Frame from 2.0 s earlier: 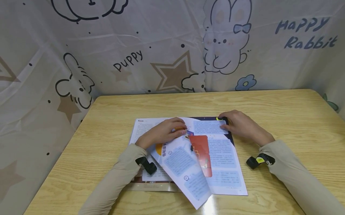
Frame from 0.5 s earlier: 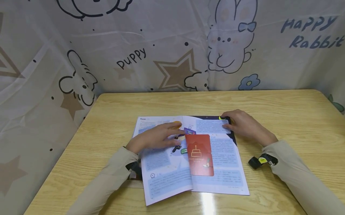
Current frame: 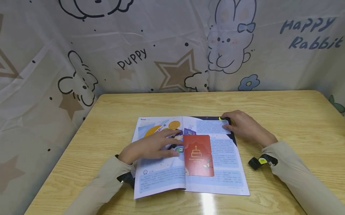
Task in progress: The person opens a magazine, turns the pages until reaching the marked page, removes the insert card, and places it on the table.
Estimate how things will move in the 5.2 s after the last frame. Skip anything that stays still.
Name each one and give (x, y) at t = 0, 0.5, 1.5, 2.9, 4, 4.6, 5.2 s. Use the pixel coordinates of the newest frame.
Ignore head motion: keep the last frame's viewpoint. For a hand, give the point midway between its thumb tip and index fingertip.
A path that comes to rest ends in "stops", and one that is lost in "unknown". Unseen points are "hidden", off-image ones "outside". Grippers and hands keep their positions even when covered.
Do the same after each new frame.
left hand: (180, 148) (176, 149) (171, 159) (176, 148) unknown
right hand: (221, 122) (221, 122) (221, 122) (206, 136) (204, 139) (204, 140) (204, 135)

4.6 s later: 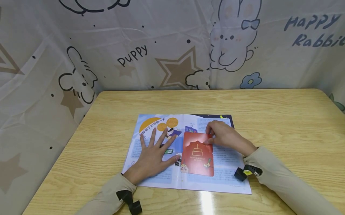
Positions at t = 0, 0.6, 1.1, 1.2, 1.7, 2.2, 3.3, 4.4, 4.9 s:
red birthday card: (198, 153) (198, 153) (200, 153) (201, 152) (203, 150) (208, 148) (216, 145) (227, 144) (233, 145)
right hand: (205, 138) (205, 133) (206, 131) (206, 131) (209, 129) (215, 128) (222, 126) (232, 125) (236, 125)

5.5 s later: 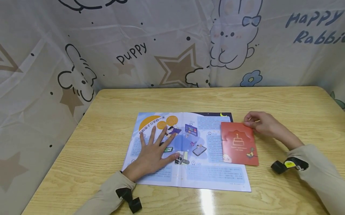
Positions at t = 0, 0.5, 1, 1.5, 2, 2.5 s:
red birthday card: (239, 143) (245, 143) (252, 144) (260, 144) stops
right hand: (242, 123) (247, 123) (254, 123) (260, 123) stops

